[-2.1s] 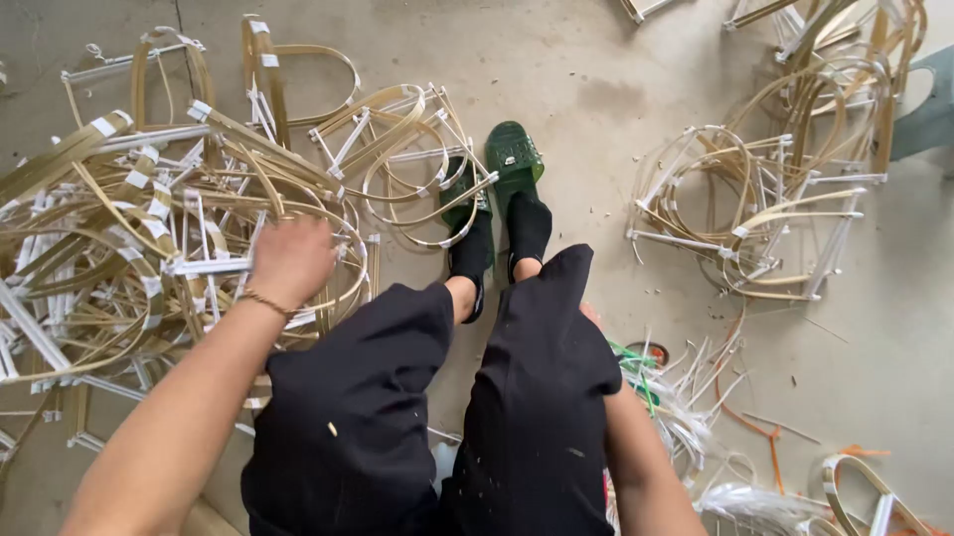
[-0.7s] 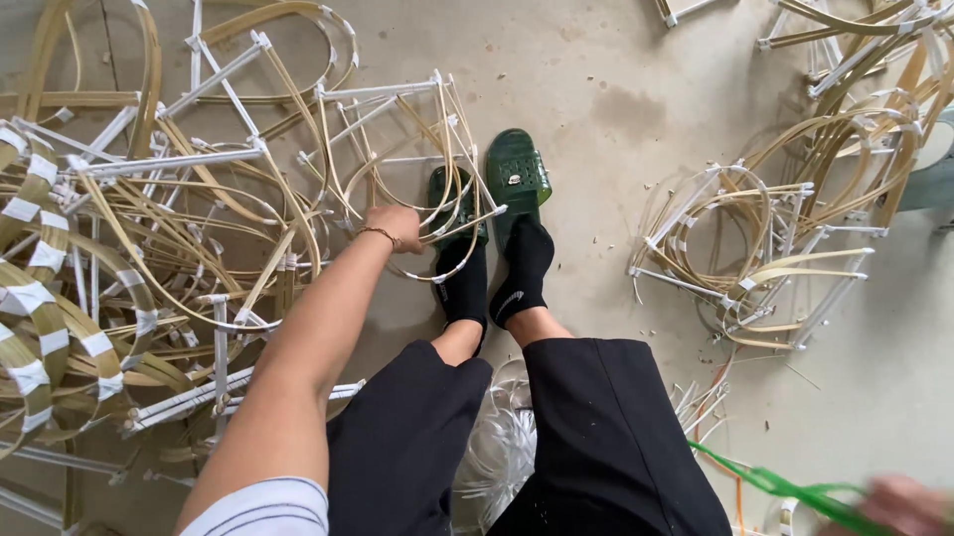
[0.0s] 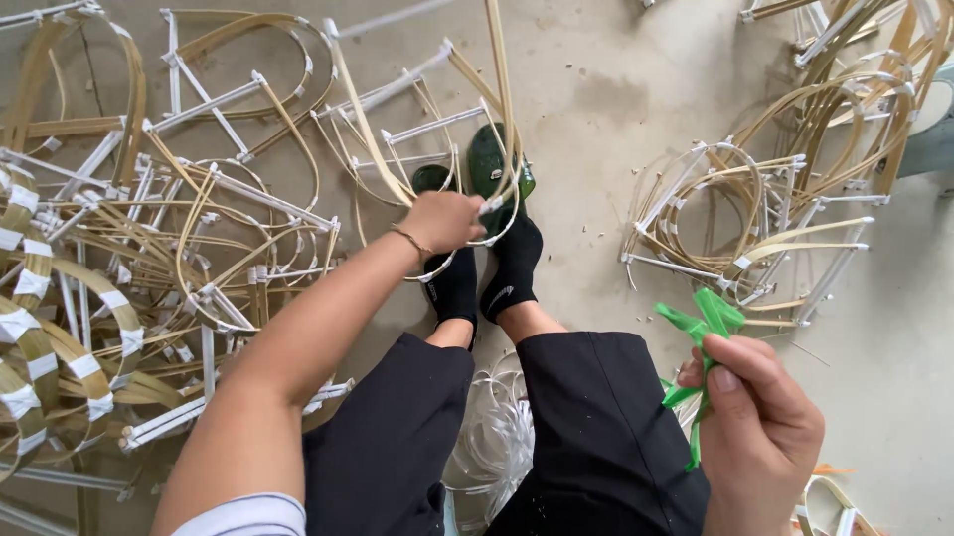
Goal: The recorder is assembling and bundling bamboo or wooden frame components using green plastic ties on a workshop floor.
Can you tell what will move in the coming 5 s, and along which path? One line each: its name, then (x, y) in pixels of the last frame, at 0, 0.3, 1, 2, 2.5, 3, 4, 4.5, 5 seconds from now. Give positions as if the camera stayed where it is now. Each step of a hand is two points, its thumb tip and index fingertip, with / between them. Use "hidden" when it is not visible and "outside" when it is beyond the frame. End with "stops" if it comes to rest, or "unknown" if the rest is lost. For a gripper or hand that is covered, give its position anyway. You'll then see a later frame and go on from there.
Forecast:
green plastic tie: (704, 339) (688, 341) (633, 309) (689, 441) outside (736, 375) (642, 323) (712, 295) (711, 298)
large bundle of arched bamboo frames: (425, 141) (465, 162) (396, 177) (377, 532) outside (127, 446) (466, 316) (554, 255) (537, 256)
arched bamboo frame with white crossbar: (246, 82) (246, 82) (246, 82) (246, 82) (246, 82) (246, 82) (246, 82) (197, 93) (254, 144)
arched bamboo frame with white crossbar: hidden hidden hidden hidden hidden hidden (177, 88) (177, 88) (217, 129)
left hand: (479, 229)/(472, 216) (470, 254)/(467, 251) (417, 280)/(406, 261) (500, 438)/(519, 403) unknown
right hand: (719, 370)/(713, 346) (713, 374)/(706, 348) (668, 350)/(654, 325) (533, 459)/(513, 420) outside outside (675, 369)/(668, 404) (829, 269)/(814, 301) unknown

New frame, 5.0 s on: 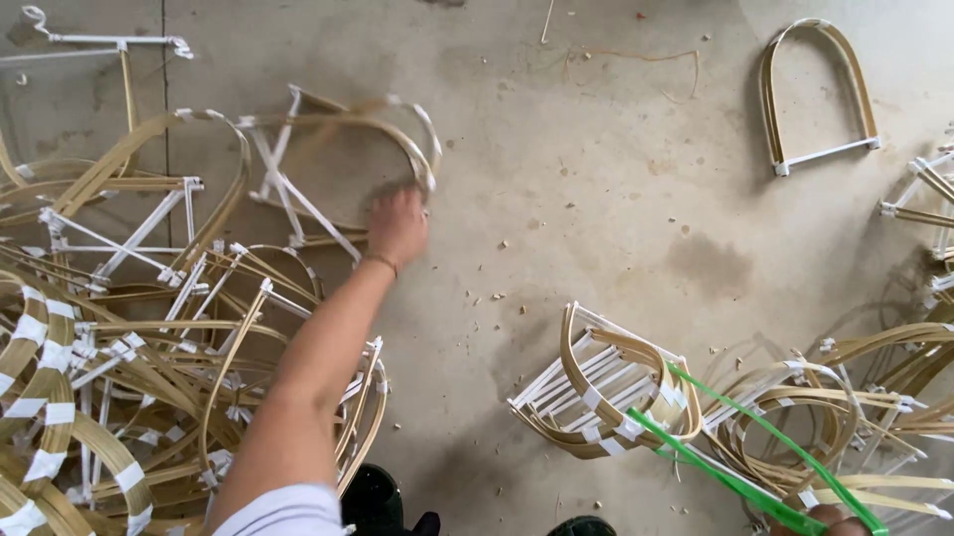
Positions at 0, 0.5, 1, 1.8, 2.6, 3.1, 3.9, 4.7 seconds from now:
green plastic tie: (804, 491) (816, 515) (804, 509) (822, 506) outside outside (626, 496) outside
large bundle of arched bamboo frames: (620, 378) (608, 389) (620, 424) (630, 395) outside outside (459, 438) outside
arched bamboo frame with white crossbar: (355, 171) (414, 239) (465, 227) (379, 161) (527, 437) (573, 455) hidden hidden
arched bamboo frame with white crossbar: (335, 167) (346, 171) (346, 171) (401, 160) outside outside hidden hidden
left hand: (426, 218)/(414, 188) (480, 293)/(480, 267) (555, 252)/(537, 238) (433, 225)/(433, 215) (597, 531)/(618, 496) outside/(650, 514) (494, 494)/(460, 424) outside

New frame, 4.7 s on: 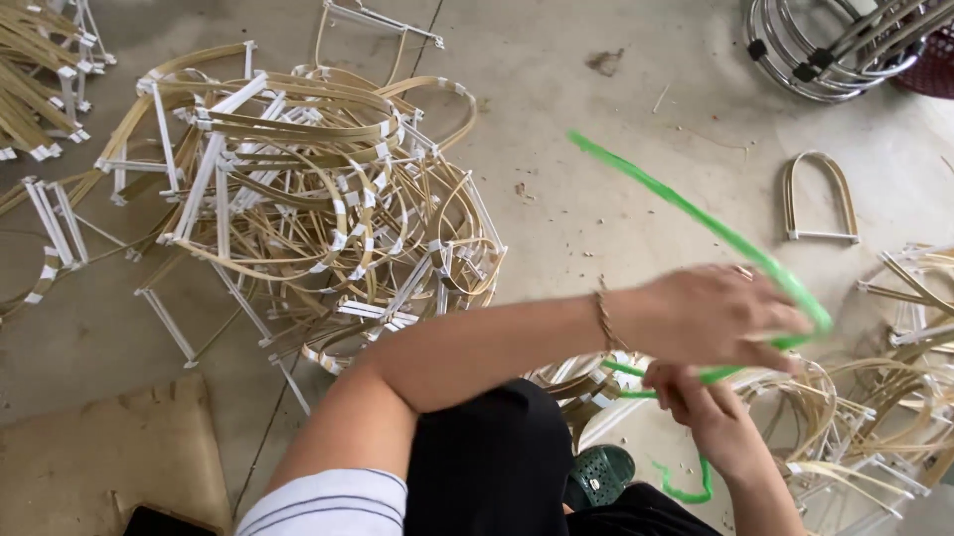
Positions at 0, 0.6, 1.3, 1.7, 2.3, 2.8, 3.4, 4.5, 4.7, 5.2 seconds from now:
green plastic tie: (760, 290) (732, 369) (735, 368) (738, 373) (738, 363) (738, 365) (736, 360) (777, 376) (759, 328) (750, 380)
large bundle of arched bamboo frames: (581, 387) (575, 360) (574, 360) (576, 357) (593, 349) (598, 365) (634, 373) (651, 351) (668, 346) (641, 291)
bunch of white-taped bamboo frames: (276, 194) (273, 199) (211, 134) (220, 135) (379, 94) (264, 123) (337, 82) hidden hidden hidden
left hand: (765, 363)/(784, 315) (378, 267)/(328, 275) (342, 257)/(328, 258) (376, 201)/(366, 201) (417, 175)/(417, 166) (339, 244)/(334, 229) (360, 164)/(348, 148) (803, 290)/(830, 274) (857, 318)/(875, 307) (867, 409)/(896, 400)
right hand: (691, 363)/(675, 390) (756, 350)/(734, 393) (756, 351)/(732, 389) (749, 355)/(727, 393) (738, 350)/(720, 388) (736, 350)/(716, 386) (749, 339)/(722, 341) (765, 364)/(791, 320) (712, 343)/(696, 330) (684, 366)/(696, 336)

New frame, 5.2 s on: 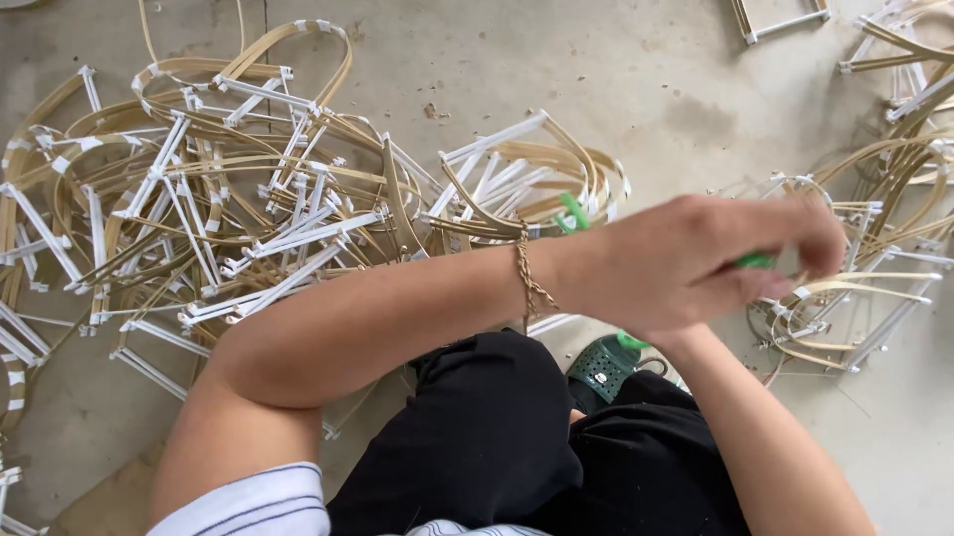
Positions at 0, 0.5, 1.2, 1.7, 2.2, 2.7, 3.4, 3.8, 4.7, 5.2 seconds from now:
green plastic tie: (671, 261) (793, 229) (751, 232) (780, 244) (786, 253) (732, 259) (720, 260) (726, 258) (747, 271) (778, 257)
large bundle of arched bamboo frames: (529, 201) (640, 261) (610, 243) (633, 275) (642, 281) (614, 260) (619, 236) (613, 240) (625, 273) (631, 264)
bunch of white-taped bamboo frames: hidden (463, 221) (257, 341) (296, 345) (246, 250) (275, 278) (352, 313) (267, 288) (204, 125) (351, 101)
left hand: (770, 270)/(799, 252) (433, 237)/(429, 229) (397, 373)/(356, 324) (374, 367)/(369, 352) (145, 168)/(127, 186) (319, 355)/(317, 357) (355, 365)/(359, 366) (321, 364)/(316, 336) (354, 205)/(331, 208) (403, 203)/(406, 197)
right hand: (621, 257)/(629, 219) (846, 191)/(795, 228) (783, 192)/(747, 228) (789, 208)/(763, 230) (796, 219)/(770, 243) (769, 211)/(742, 249) (756, 231)/(752, 254) (758, 223)/(750, 251) (752, 235)/(725, 265) (760, 230)/(719, 254)

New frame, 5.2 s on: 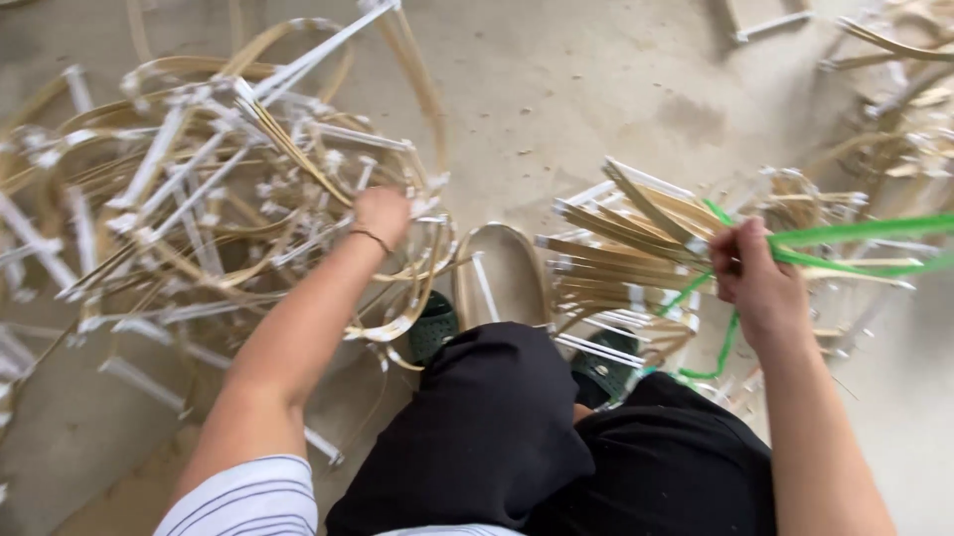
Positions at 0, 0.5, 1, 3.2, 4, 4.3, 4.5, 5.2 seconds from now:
green plastic tie: (775, 246) (793, 245) (787, 242) (796, 387) (818, 204) (816, 209) (832, 213) (930, 229)
large bundle of arched bamboo frames: (634, 261) (621, 255) (613, 287) (722, 297) (651, 287) (631, 288) (632, 303) (606, 219)
bunch of white-taped bamboo frames: (343, 112) (531, 65) (622, 203) hidden hidden hidden hidden hidden
small bunch of arched bamboo frames: hidden hidden hidden (429, 269) (618, 146) (700, 99) (710, 169) (584, 150)
left hand: (398, 212)/(400, 206) (573, 118)/(565, 97) (647, 239)/(614, 216) (398, 342)/(395, 335) (656, 167)/(664, 154) (697, 218)/(712, 211) (673, 255)/(678, 262) (658, 213)/(632, 153)
right hand: (756, 221)/(718, 246) (712, 227)/(672, 250) (803, 212)/(814, 196) (866, 335)/(873, 348) (757, 172)/(710, 219) (735, 209)/(704, 272) (762, 212)/(720, 278) outside/(856, 213)

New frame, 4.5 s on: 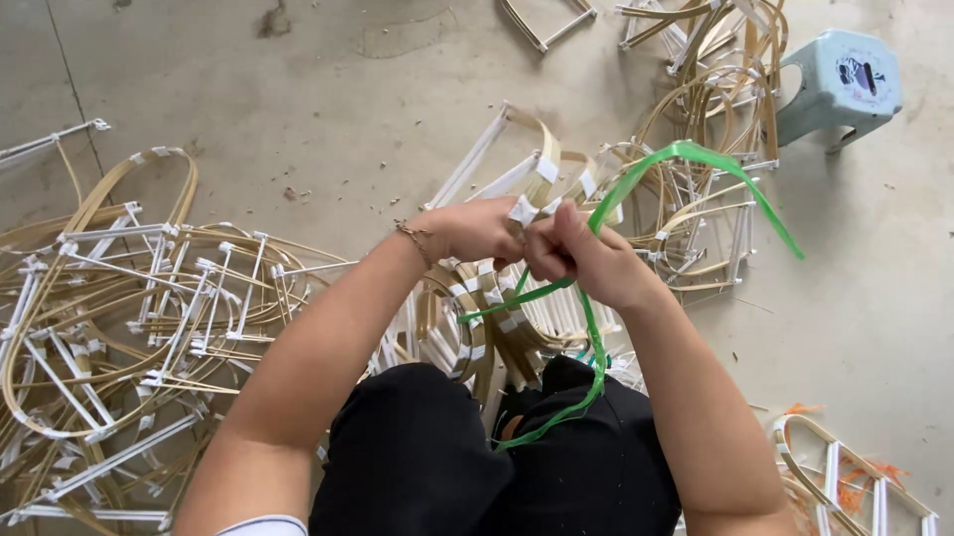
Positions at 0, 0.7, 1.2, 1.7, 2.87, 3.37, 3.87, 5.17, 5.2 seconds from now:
green plastic tie: (626, 186) (717, 172) (658, 229) (668, 213) (618, 215) (615, 211) (622, 203) (668, 217) (666, 219)
large bundle of arched bamboo frames: (492, 320) (463, 241) (446, 252) (583, 254) (548, 240) (556, 239) (561, 235) (537, 237) (535, 238)
small bunch of arched bamboo frames: (529, 171) (426, 181) hidden hidden hidden hidden hidden hidden hidden
small bunch of arched bamboo frames: hidden hidden hidden (330, 316) (334, 329) (335, 309) outside (316, 267) (311, 271)
left hand: (535, 254)/(545, 257) (509, 220)/(476, 168) (659, 158)/(629, 187) (361, 389)/(360, 384) (334, 400)/(332, 395) (350, 374)/(336, 354) (261, 482)/(243, 475) (383, 340)/(363, 330) (386, 343)/(365, 335)
right hand: (566, 205)/(567, 269) (726, 131)/(660, 173) (521, 222)/(520, 195) (724, 204)/(720, 217) (676, 197)/(674, 220) (673, 199)/(673, 219) (678, 210)/(684, 224) (673, 188)/(656, 223) (672, 187)/(654, 221)

